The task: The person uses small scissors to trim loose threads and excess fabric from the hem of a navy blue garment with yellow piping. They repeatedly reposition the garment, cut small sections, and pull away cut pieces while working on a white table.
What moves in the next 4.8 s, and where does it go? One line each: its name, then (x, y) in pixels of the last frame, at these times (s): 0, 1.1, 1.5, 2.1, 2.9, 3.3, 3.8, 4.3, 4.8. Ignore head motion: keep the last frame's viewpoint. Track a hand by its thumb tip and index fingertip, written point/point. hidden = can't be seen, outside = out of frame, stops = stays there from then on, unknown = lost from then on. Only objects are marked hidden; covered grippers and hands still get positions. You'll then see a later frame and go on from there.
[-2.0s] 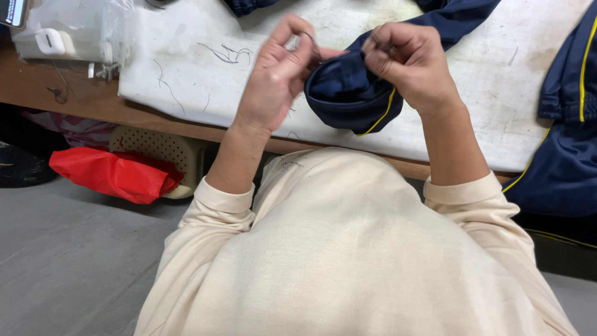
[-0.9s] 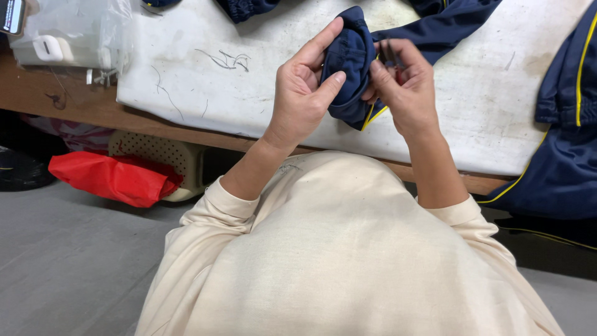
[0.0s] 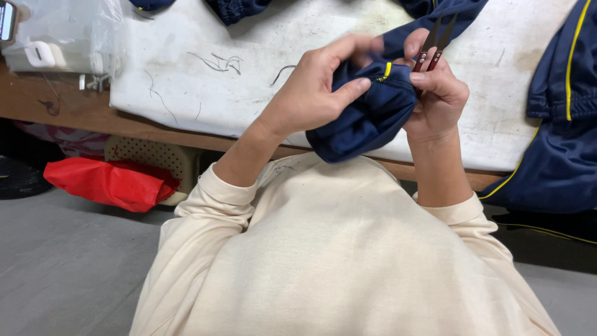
small thread snips: (433, 47) (388, 86) (396, 87) (387, 92) (358, 169) (405, 69) (351, 126) outside (492, 36)
navy track pants with yellow piping: (387, 70) (397, 56) (400, 55) (399, 54) (384, 58) (322, 58) outside (246, 32) (313, 12)
left hand: (366, 86)/(373, 41) (365, 78)/(378, 56) (368, 79)/(380, 59) (362, 73)/(373, 59) (323, 102)/(321, 102) (177, 30)/(156, 6) (345, 120)/(342, 81) (152, 89)/(151, 78) outside
right hand: (417, 75)/(416, 58) (375, 88)/(401, 89) (387, 91)/(406, 92) (378, 97)/(399, 95) (361, 142)/(363, 140) (400, 66)/(401, 46) (353, 113)/(349, 111) outside (484, 27)/(474, 33)

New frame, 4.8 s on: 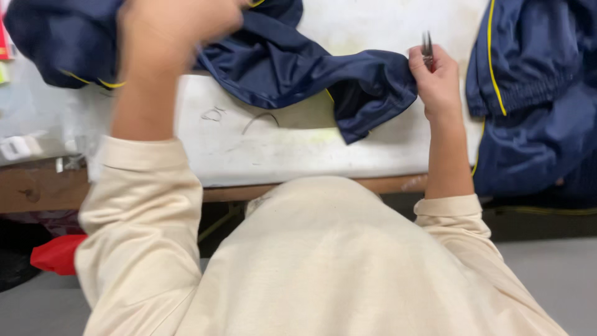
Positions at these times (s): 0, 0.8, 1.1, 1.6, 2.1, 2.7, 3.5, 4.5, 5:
small thread snips: (427, 51) (412, 82) (427, 72) (446, 59) (470, 47) (513, 27) (366, 120) (426, 87) (418, 100)
navy track pants with yellow piping: (266, 61) (273, 86) (291, 90) (267, 88) (291, 34) (273, 57) (298, 103) (308, 106) (312, 111)
left hand: (239, 48)/(226, 28) (325, 114)/(333, 118) (305, 139)/(337, 103) (341, 169)/(367, 119) (170, 83)/(141, 32) (327, 138)/(348, 104) (252, 152)/(241, 128) (237, 121)/(250, 115) (250, 154)/(259, 122)
right hand: (418, 45)/(412, 51) (398, 92)/(394, 99) (425, 81)/(436, 104) (441, 85)/(449, 93) (489, 28)/(501, 20) (463, 24)/(470, 27) (359, 126)/(363, 103) (409, 94)/(407, 100) (398, 103)/(400, 105)

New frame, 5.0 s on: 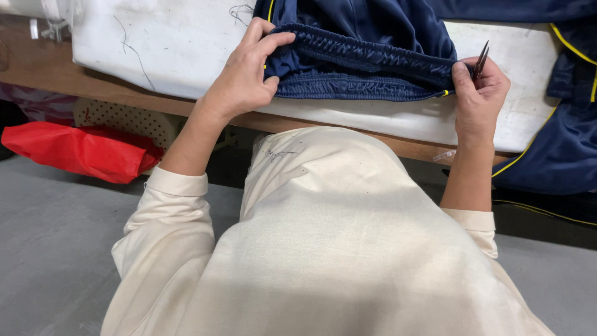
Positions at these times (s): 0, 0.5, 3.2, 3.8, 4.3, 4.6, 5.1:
small thread snips: (480, 63) (487, 53) outside outside (516, 25) (464, 24) (389, 21)
navy track pants with yellow piping: (364, 42) (359, 38) (568, 151) stops
navy track pants with yellow piping: hidden hidden (358, 46) outside outside outside outside
left hand: (270, 79)/(290, 42) (278, 87)/(288, 41) outside unknown
right hand: (456, 61)/(456, 64) (444, 61)/(456, 47) outside (559, 9)/outside outside unknown

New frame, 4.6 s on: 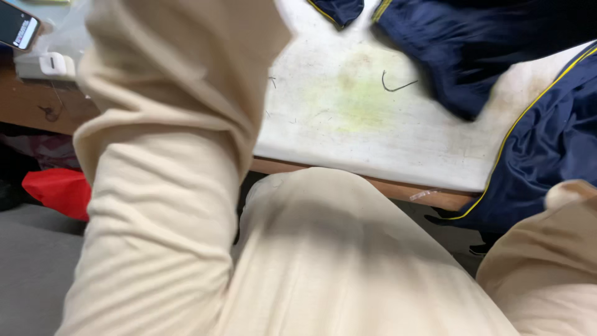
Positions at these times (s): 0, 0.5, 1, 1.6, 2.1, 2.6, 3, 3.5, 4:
small thread snips: (418, 93) (363, 92) (344, 91) (367, 66) (343, 91) (343, 89) (345, 87) (339, 87) (343, 89)
navy track pants with yellow piping: (476, 42) (433, 75) (444, 71) (444, 72) (436, 71) (436, 74) stops
left hand: (382, 41)/outside (300, 91)/(273, 58) (323, 95)/(316, 52) (326, 81)/(323, 78) (318, 88)/(317, 61) (324, 91)/(321, 63) stops

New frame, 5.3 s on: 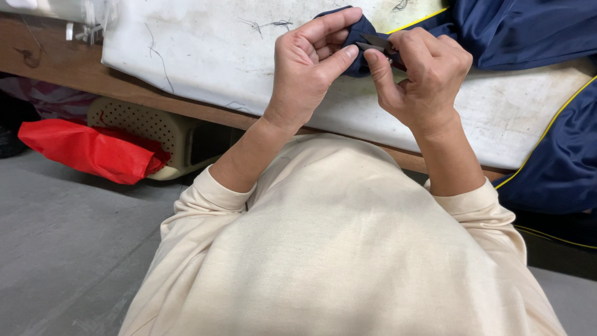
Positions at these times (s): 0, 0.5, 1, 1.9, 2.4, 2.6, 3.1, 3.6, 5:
small thread snips: (379, 46) (411, 39) outside (455, 19) (386, 141) (378, 136) (399, 72) (398, 70) (399, 59)
navy track pants with yellow piping: (504, 33) (508, 34) (458, 14) (515, 35) (500, 32) (499, 35) (499, 37) (497, 38) (503, 41)
left hand: (354, 50)/(357, 13) (358, 49)/(363, 8) (331, 69)/(348, 63) (369, 100)/(385, 78) (360, 57)/(375, 32) (364, 63)/(375, 30) (369, 69)/(378, 31) (372, 69)/(380, 30) (365, 87)/(384, 41)
right hand: (368, 49)/(392, 55) (396, 39)/(406, 48) outside/(506, 20) (448, 17)/(429, 42) (382, 117)/(382, 100) (370, 116)/(365, 97) (393, 71)/(397, 80) (392, 66)/(401, 69) (399, 57)/(407, 68)

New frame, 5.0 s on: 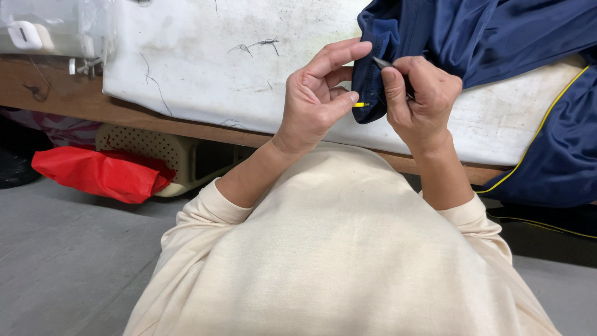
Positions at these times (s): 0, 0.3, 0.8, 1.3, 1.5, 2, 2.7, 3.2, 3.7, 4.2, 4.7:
small thread snips: (385, 66) (398, 58) (382, 69) (376, 73) (384, 72) (380, 68) (407, 46) (417, 54) (418, 52) (419, 53) (413, 54)
navy track pants with yellow piping: (490, 39) (488, 38) (484, 42) (481, 44) (482, 43) (490, 30) (451, 23) stops
left hand: (354, 96)/(368, 51) (358, 88)/(362, 52) (351, 78)/(354, 45) (352, 79)/(358, 49) (354, 80)/(360, 48) (350, 75)/(355, 45) outside outside outside outside outside
right hand: (385, 65)/(394, 74) (392, 62)/(400, 67) (370, 73)/(388, 72) (370, 75)/(387, 77) (380, 73)/(390, 79) (382, 66)/(390, 71) (401, 43)/(411, 48) (414, 57)/(422, 59) (415, 57)/(424, 58) (415, 56)/(424, 56) (406, 49)/(416, 55)

